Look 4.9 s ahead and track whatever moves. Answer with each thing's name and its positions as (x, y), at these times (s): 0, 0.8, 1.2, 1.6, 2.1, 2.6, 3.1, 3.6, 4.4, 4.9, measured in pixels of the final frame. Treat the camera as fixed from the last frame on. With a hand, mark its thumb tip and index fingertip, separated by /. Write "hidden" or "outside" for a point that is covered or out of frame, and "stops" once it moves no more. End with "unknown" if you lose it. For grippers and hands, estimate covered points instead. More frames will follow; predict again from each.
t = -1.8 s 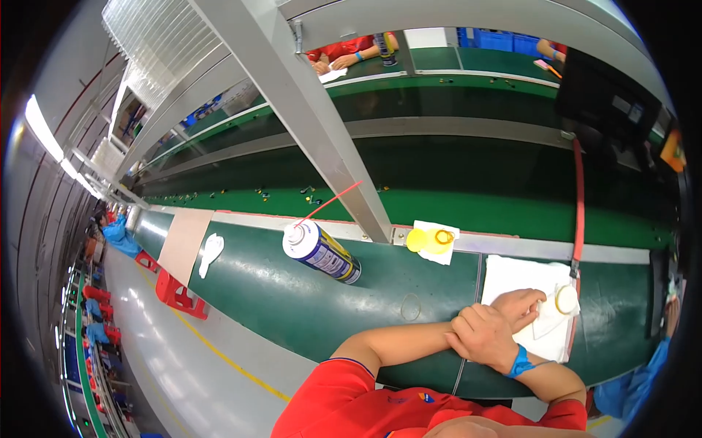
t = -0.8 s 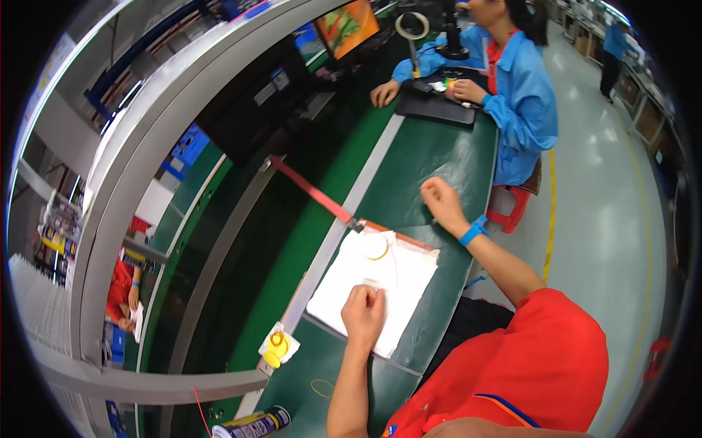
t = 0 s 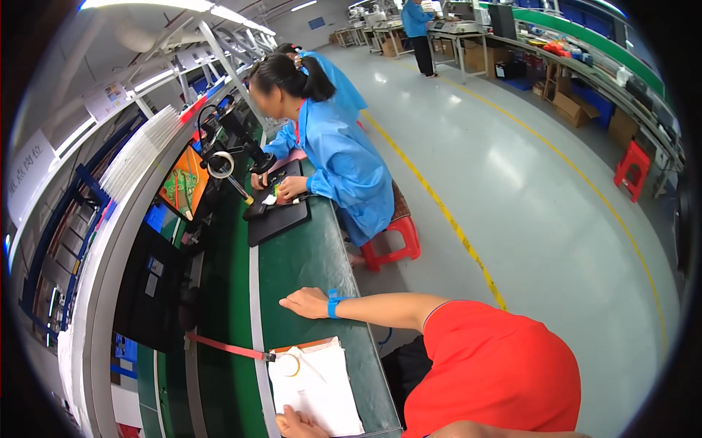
white cloth-covered jar with rubber band: (287, 365) (287, 365) (287, 365) (287, 365) (287, 365) (287, 365) (287, 365) (310, 386) (304, 385) (310, 385)
small black module with flex cable: hidden hidden hidden (288, 279) (288, 279) (286, 288) (264, 345) (266, 361) (279, 405) (269, 410)
left hand: (284, 406)/(293, 423) (270, 422)/(282, 436) (267, 426)/outside (262, 434)/outside (263, 434)/(282, 437) (272, 429)/(283, 430) (325, 386)/(313, 389) (347, 411)/(332, 410) (339, 397)/(329, 397) (341, 396)/(330, 397)
right hand: (283, 303)/(293, 306) (300, 290)/(302, 286) (294, 294)/(295, 296) (280, 299)/(300, 301) (303, 274)/(305, 265) (300, 279)/(302, 279) (292, 329)/(282, 331) (304, 360)/(296, 355) (318, 385)/(307, 388) (289, 388)/(285, 390)

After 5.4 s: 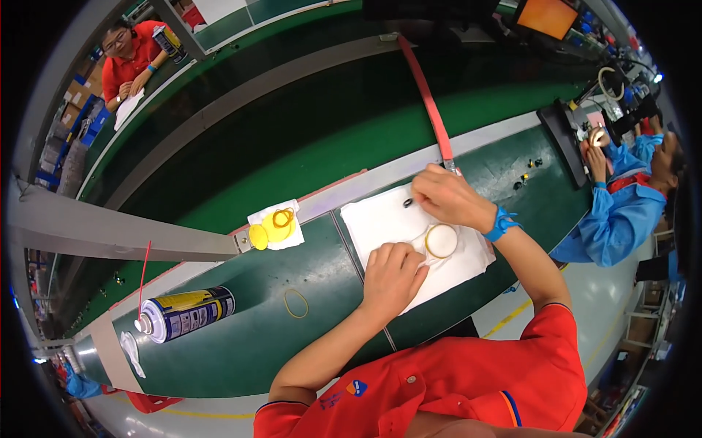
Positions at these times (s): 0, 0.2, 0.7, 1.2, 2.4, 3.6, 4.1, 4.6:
small black module with flex cable: (408, 203) (396, 199) (359, 187) stops
small black module with flex cable: (520, 182) (520, 182) (520, 182) hidden (448, 230) hidden hidden hidden
small black module with flex cable: (534, 163) (534, 163) hidden hidden (490, 223) hidden hidden hidden
left hand: (423, 269)/(421, 258) (428, 271)/(427, 260) (415, 268)/(416, 256) (508, 199)/(510, 181) (423, 242)/(428, 233) (436, 239)/(438, 234) (431, 240)/(436, 236) (437, 246)/(441, 242)
right hand: (422, 198)/(425, 197) (404, 170)/(402, 164) (534, 150)/(529, 132) (520, 191)/(522, 188) (475, 226)/(474, 216) (458, 242)/(459, 234) (459, 232)/(452, 219) (453, 236)/(447, 222)

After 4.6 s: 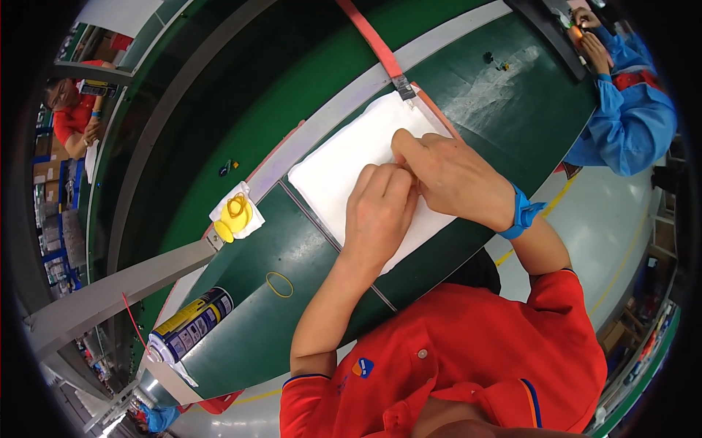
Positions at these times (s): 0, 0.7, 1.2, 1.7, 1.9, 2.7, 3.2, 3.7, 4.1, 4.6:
small black module with flex cable: (495, 61) (495, 61) (495, 61) (495, 61) (495, 61) (430, 107) (383, 158) (395, 165) (403, 168) (412, 167)
small black module with flex cable: hidden hidden hidden hidden (498, 63) (474, 107) (419, 156) stops
left hand: (408, 188)/(409, 184) (349, 163)/(347, 160) (307, 136)/(304, 130) (276, 117)/(276, 115) (394, 71)/(389, 65) (408, 107)/(412, 103) (378, 173)/(379, 160) (400, 174)/(398, 148) (400, 175)/(395, 153) (404, 174)/(407, 161)
right hand: (425, 171)/(410, 157) (397, 121)/(375, 108) (358, 116)/(344, 110) (468, 53)/(468, 46) (509, 73)/(513, 63) (482, 108)/(480, 105) (426, 166)/(433, 160) (427, 171)/(438, 167) stops

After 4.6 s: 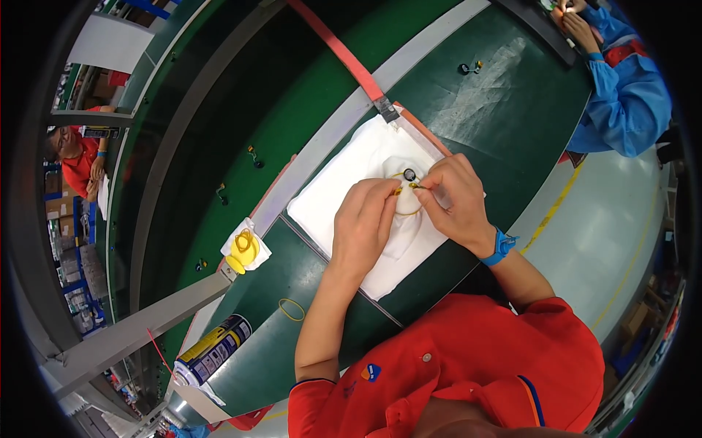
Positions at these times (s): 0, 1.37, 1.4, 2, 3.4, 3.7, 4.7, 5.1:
small black module with flex cable: (397, 192) hidden hidden (389, 183) hidden hidden hidden (241, 166)
small black module with flex cable: (411, 178) (407, 179) (406, 179) (404, 170) (412, 170) (415, 172) (328, 104) (300, 136)
small black module with flex cable: (469, 68) (469, 68) (469, 68) (469, 68) (469, 68) (469, 68) (469, 68) (489, 75)
left hand: (393, 197)/(394, 184) (398, 198)/(395, 192) (400, 197)/(396, 191) (396, 186)/(392, 181) (401, 185)/(398, 182) (401, 195)/(396, 192) (257, 149)/(251, 132) (459, 90)/(456, 76)
right hand: (419, 191)/(429, 187) (417, 192)/(426, 187) (417, 192)/(425, 187) (419, 185)/(425, 183) (421, 182)/(427, 177) (428, 184)/(433, 178) (315, 100)/(295, 81) (475, 60)/(481, 59)

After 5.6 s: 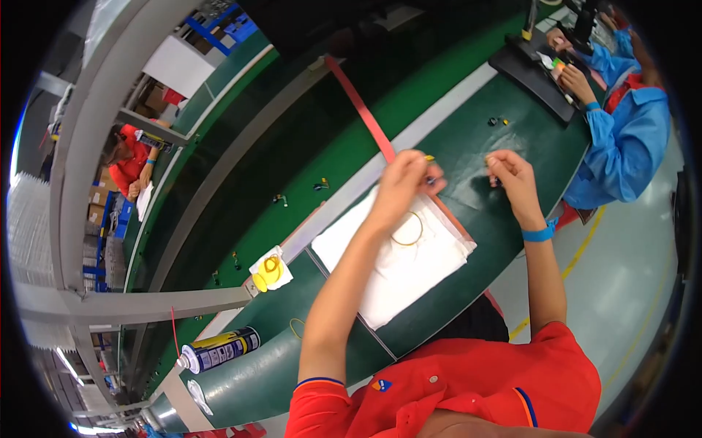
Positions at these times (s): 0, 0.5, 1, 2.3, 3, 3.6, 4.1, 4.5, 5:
small black module with flex cable: (429, 170) (393, 234) (401, 217) hidden hidden (394, 253) (383, 270) (378, 272) (377, 270)
small black module with flex cable: (488, 164) (424, 220) (420, 217) (421, 223) (423, 222) (421, 251) (416, 273) (411, 272) (409, 272)
left hand: (418, 155)/(428, 164) (386, 236)/(392, 226) (399, 225)/(395, 220) (397, 221)/(395, 216) (398, 227)/(398, 221) (393, 250)/(388, 240) (372, 262)/(380, 257) (367, 264)/(378, 259) (365, 263)/(375, 257)
right hand: (491, 160)/(485, 159) (425, 222)/(424, 215) (414, 217)/(413, 211) (418, 220)/(419, 216) (418, 221)/(420, 219) (423, 250)/(431, 235) (417, 262)/(423, 251) (409, 259)/(417, 246) (407, 262)/(412, 250)

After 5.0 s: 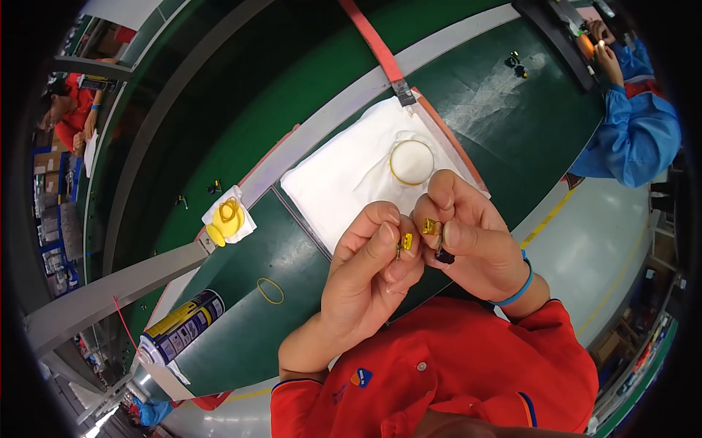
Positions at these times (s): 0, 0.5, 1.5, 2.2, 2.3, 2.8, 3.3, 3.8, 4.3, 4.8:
small black module with flex cable: (405, 243) (409, 243) hidden hidden hidden (303, 290) (301, 295) (315, 286) (317, 285) (248, 115)
small black module with flex cable: (438, 240) (436, 239) (436, 171) (351, 138) (353, 146) (375, 222) (368, 230) (366, 253) (361, 252) (294, 72)
left hand: (377, 224)/(392, 215) (381, 227)/(392, 217) (405, 173)/(413, 160) (332, 184)/(336, 173) (315, 190)/(319, 180) (279, 265)/(288, 256) (280, 273)/(288, 260) (289, 261)/(301, 252) (292, 260)/(302, 249) (241, 113)/(238, 112)
right hand: (449, 233)/(449, 210) (450, 233)/(447, 205) (424, 166)/(429, 160) (360, 133)/(352, 129) (366, 122)/(359, 119) (380, 231)/(412, 194) (374, 243)/(402, 207) (367, 253)/(392, 200) (367, 246)/(379, 203) (303, 77)/(302, 71)

